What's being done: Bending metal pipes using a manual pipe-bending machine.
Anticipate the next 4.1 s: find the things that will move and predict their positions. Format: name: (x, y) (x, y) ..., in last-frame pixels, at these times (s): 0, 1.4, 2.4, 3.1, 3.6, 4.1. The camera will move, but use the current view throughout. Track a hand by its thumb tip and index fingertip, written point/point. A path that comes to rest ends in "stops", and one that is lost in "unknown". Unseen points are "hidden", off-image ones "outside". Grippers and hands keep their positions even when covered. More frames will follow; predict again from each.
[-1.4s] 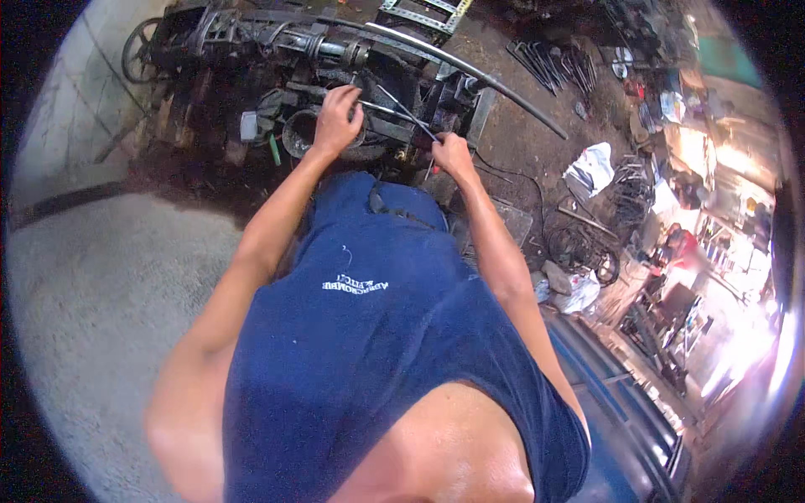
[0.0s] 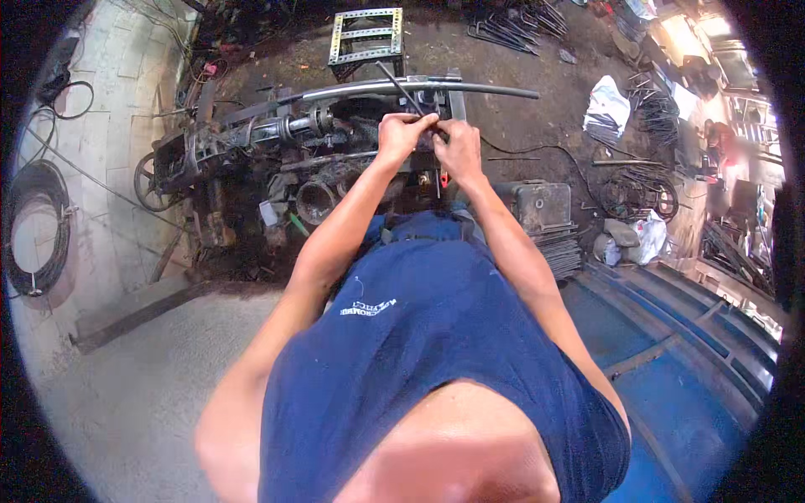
long steel lever pipe: (421, 86) (451, 89) (434, 91) stops
thin steel rod workpiece: (415, 106) (526, 121) (508, 119) (482, 105) (452, 105) (449, 107)
left hand: (433, 116)/(421, 124) (396, 93)/(385, 93) (390, 99)/(384, 90) (394, 98)/(388, 89) (428, 136)/(420, 126) (412, 110)/(415, 114)
right hand: (436, 135)/(438, 127) (502, 133)/(499, 129) (496, 129)/(489, 123) (457, 111)/(452, 101) (450, 114)/(448, 106) (457, 113)/(456, 104)

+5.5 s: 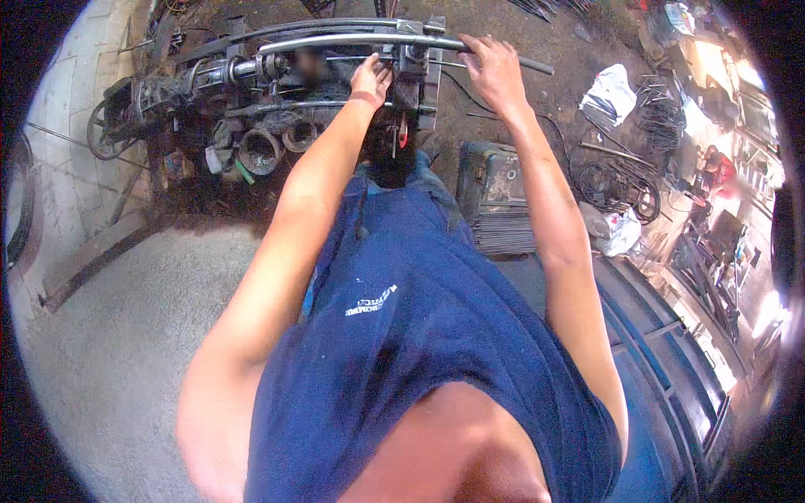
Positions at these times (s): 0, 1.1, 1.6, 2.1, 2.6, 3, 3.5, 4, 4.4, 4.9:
long steel lever pipe: (413, 39) (400, 44) (399, 53) (405, 23) (320, 51) (356, 49) (439, 47) (438, 51) (424, 58) (430, 56)
left hand: (376, 53)/(380, 57) (227, 151)/(245, 139) (236, 134)/(252, 128) (235, 148)/(250, 142) (237, 142)/(251, 138) (287, 64)/(280, 43) (321, 43)/(315, 40) (332, 14)/(307, 29) outside outside/(338, 2)
right hand: (465, 57)/(466, 40) outside (458, 59)/(465, 38) (449, 75)/(464, 94) (276, 216)/(260, 207) (530, 85)/(515, 88) (543, 68)/(532, 73) (550, 77)/(540, 86) (541, 130)/(530, 138) (536, 131)/(528, 141)

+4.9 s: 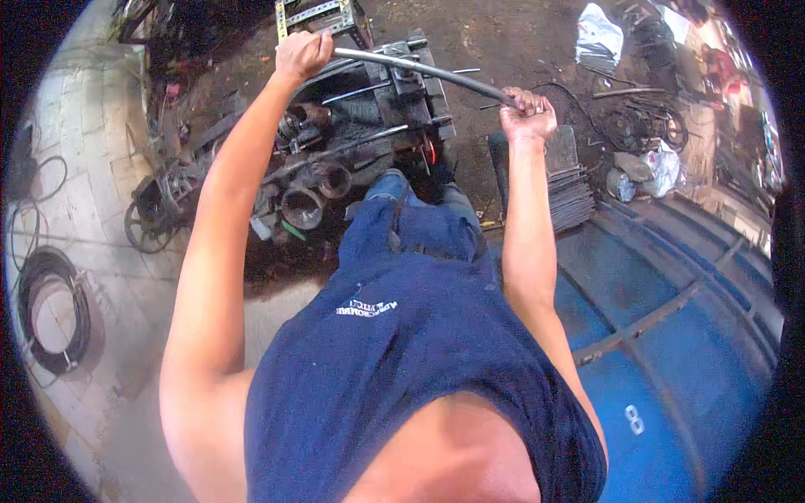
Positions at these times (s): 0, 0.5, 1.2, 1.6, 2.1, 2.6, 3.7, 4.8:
long steel lever pipe: (421, 68) (441, 67) (402, 69) stops
left hand: (331, 33)/(317, 50) (330, 42)/(324, 27) (304, 280)/(293, 271) (285, 233)/(281, 225) (326, 132)/(326, 125) (337, 110)/(336, 102) (329, 108)/(330, 103) (330, 108)/(332, 104)
right hand: (546, 99)/(543, 112) (486, 115)/(477, 117) (352, 181)/(352, 176) (350, 143)/(350, 138) (354, 97)/(354, 92) (354, 95)/(352, 90) (377, 121)/(390, 104) (374, 117)/(368, 87)

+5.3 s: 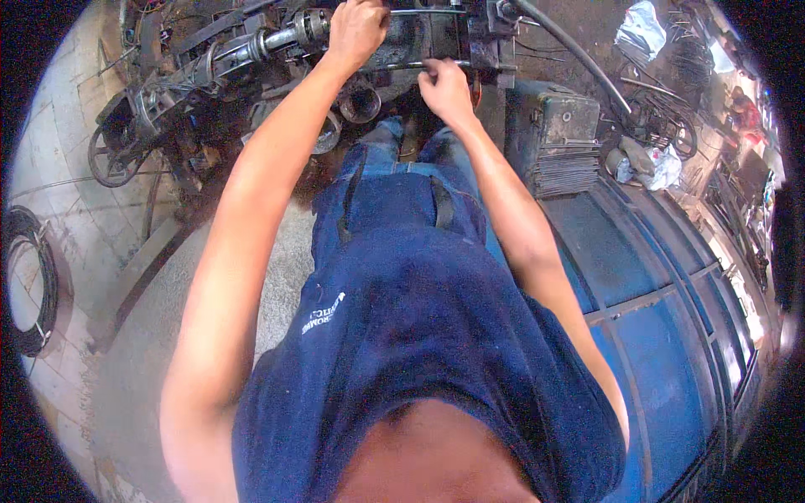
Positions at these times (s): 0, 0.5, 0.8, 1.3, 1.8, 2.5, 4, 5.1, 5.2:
thin dark metal rod: hidden (463, 94) (463, 94) (463, 94) (463, 94) (463, 94) (465, 80) (252, 37) (214, 64)
small wooden-handled brush: hidden hidden hidden hidden (466, 102) (385, 19) (450, 87) hidden hidden
left hand: (382, 24)/(384, 12) (357, 117)/(356, 102) (315, 141)/(307, 122) (302, 148)/(292, 128) (305, 138)/(296, 119) (303, 135)/(293, 115) (314, 169)/(301, 151) (193, 124)/(155, 121) (170, 130)/(138, 128)
right hand: (424, 73)/(428, 57) (383, 109)/(383, 102) (382, 103)/(384, 100) (469, 82)/(485, 87) (472, 123)/(476, 121) (397, 47)/(405, 47) (463, 96)/(465, 88) (286, 64)/(300, 59) (234, 86)/(251, 79)

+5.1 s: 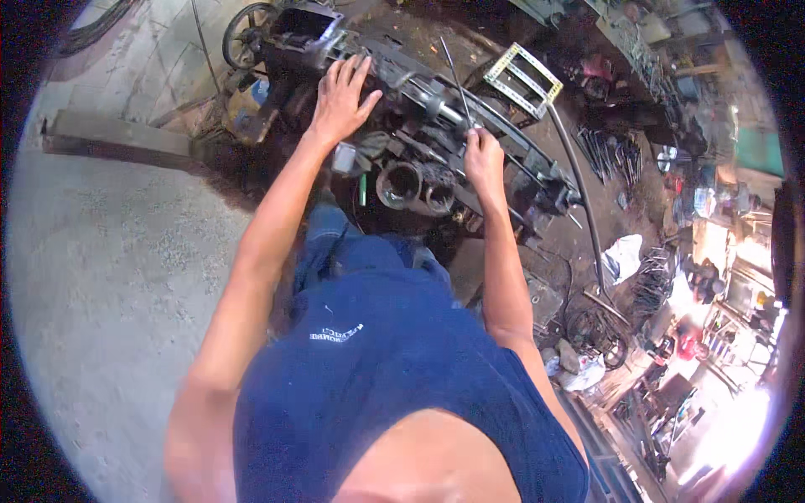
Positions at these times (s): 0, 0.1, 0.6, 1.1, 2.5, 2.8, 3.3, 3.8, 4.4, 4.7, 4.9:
thin dark metal rod: (462, 98) (418, 80) (307, 66) (293, 66) (282, 54) (383, 111) (478, 249) (503, 232) stops
left hand: (378, 95)/(366, 60) (350, 77)/(337, 46) (271, 16)/(265, 4) (264, 20)/(259, 30) (277, 2)/(263, 14) (284, 19)/(276, 6) (312, 140)/(308, 139) (348, 198)/(347, 195) (367, 173)/(366, 178) (421, 98)/(424, 101) (456, 88)/(451, 88)
right hand: (472, 132)/(470, 136) (431, 109)/(434, 116) (308, 74)/(314, 68) (294, 67)/(304, 62) (292, 64)/(286, 61) (372, 161)/(369, 164) (460, 272)/(460, 275) (503, 226)/(508, 227) (568, 227)/(568, 224) (571, 189)/(568, 181) (569, 187)/(565, 179)

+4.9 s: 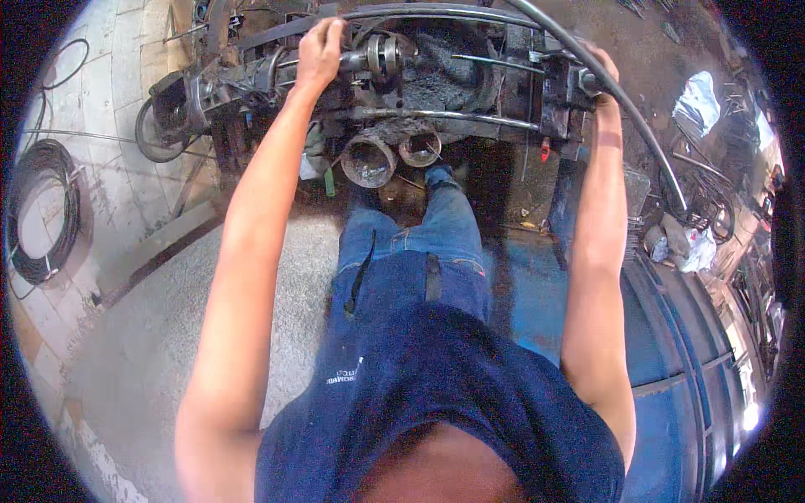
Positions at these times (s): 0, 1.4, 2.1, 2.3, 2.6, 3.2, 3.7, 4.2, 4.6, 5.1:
long steel lever pipe: (606, 78) (606, 78) (606, 78) (606, 78) (606, 78) (606, 78) (606, 78) (606, 78) (543, 52) (546, 46)
thin steel rod workpiece: (533, 69) (500, 66) (487, 58) (486, 59) (487, 59) (480, 52) (490, 61) (485, 63) (485, 63) hidden
dark sliding clamp carriage: (567, 88) (525, 81) (515, 72) (514, 73) (513, 74) (508, 66) (518, 77) stops
left hand: (340, 25)/(343, 25) (353, 38)/(352, 12) (353, 35)/(344, 10) (353, 32)/(344, 10) (351, 34)/(344, 11) (353, 41)/(348, 12) (353, 42)/(345, 13) (350, 41)/(320, 14) (317, 152)/(311, 148) (338, 165)/(327, 154)
right hand: (589, 55)/(578, 45) (543, 49)/(530, 51) (546, 47)/(526, 46) (545, 49)/(525, 46) (545, 47)/(525, 49) (537, 51)/(531, 37) (539, 38)/(522, 42) (554, 81)/(565, 74) (550, 58)/(563, 44) (533, 22)/(560, 34)

